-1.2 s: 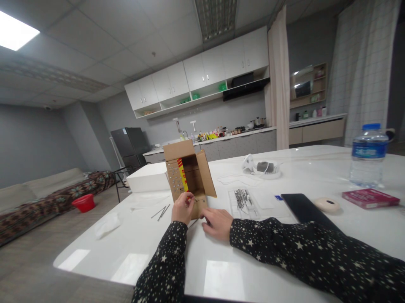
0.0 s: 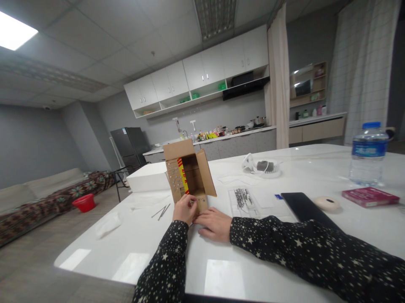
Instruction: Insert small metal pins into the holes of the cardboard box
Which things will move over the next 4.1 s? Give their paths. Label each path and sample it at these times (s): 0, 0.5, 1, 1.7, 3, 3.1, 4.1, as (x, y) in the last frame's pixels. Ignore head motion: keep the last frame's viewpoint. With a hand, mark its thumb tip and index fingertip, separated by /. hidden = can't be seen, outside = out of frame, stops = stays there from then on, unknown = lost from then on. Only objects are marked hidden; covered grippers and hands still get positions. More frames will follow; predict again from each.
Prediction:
left hand: (195, 201)/(196, 202) (195, 201)/(196, 202) (195, 203)/(198, 202) (195, 202)/(197, 202) (202, 206)/(201, 209) (203, 204)/(201, 207) (194, 197)/(194, 198)
right hand: (200, 233)/(193, 226) (202, 230)/(198, 227) (203, 228)/(200, 226) (206, 223)/(207, 222) (209, 212)/(209, 213) (209, 212)/(209, 214) (208, 217)/(208, 211)

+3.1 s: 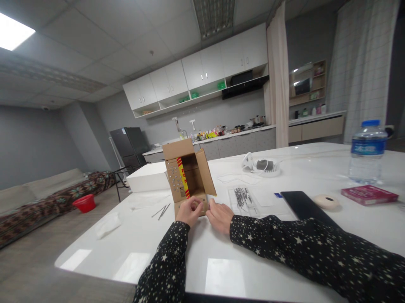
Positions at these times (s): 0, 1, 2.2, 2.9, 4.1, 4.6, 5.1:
left hand: (203, 204)/(201, 207) (194, 196)/(194, 197) (194, 197)/(196, 196) (196, 198)/(199, 197) (197, 200)/(198, 200) stops

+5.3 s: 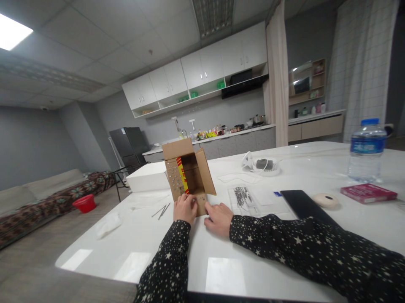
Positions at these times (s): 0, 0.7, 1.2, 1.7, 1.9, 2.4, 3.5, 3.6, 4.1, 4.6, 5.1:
small metal pin: hidden hidden hidden hidden hidden hidden hidden hidden (178, 202) (174, 203) (187, 202)
left hand: (194, 202)/(196, 200) (188, 203)/(189, 200) (184, 204)/(186, 200) (179, 206)/(182, 201) (178, 207)/(181, 201) (178, 208)/(181, 202) (181, 206)/(183, 200) (181, 206)/(184, 200) (181, 204)/(183, 199) (177, 200)/(179, 195) (186, 203)/(187, 199)

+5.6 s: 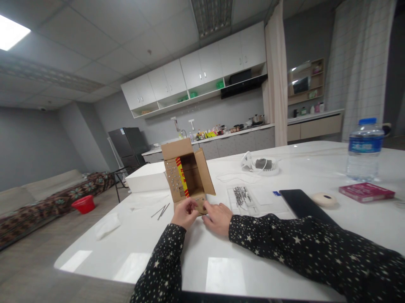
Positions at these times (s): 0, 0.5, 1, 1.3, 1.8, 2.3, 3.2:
left hand: (196, 211)/(197, 208) (197, 215)/(199, 212) (187, 205)/(188, 204) (180, 203)/(182, 202) (179, 205)/(181, 202) stops
right hand: (204, 216)/(204, 210) (205, 217)/(205, 216) (205, 217)/(205, 218) (203, 215)/(202, 217) stops

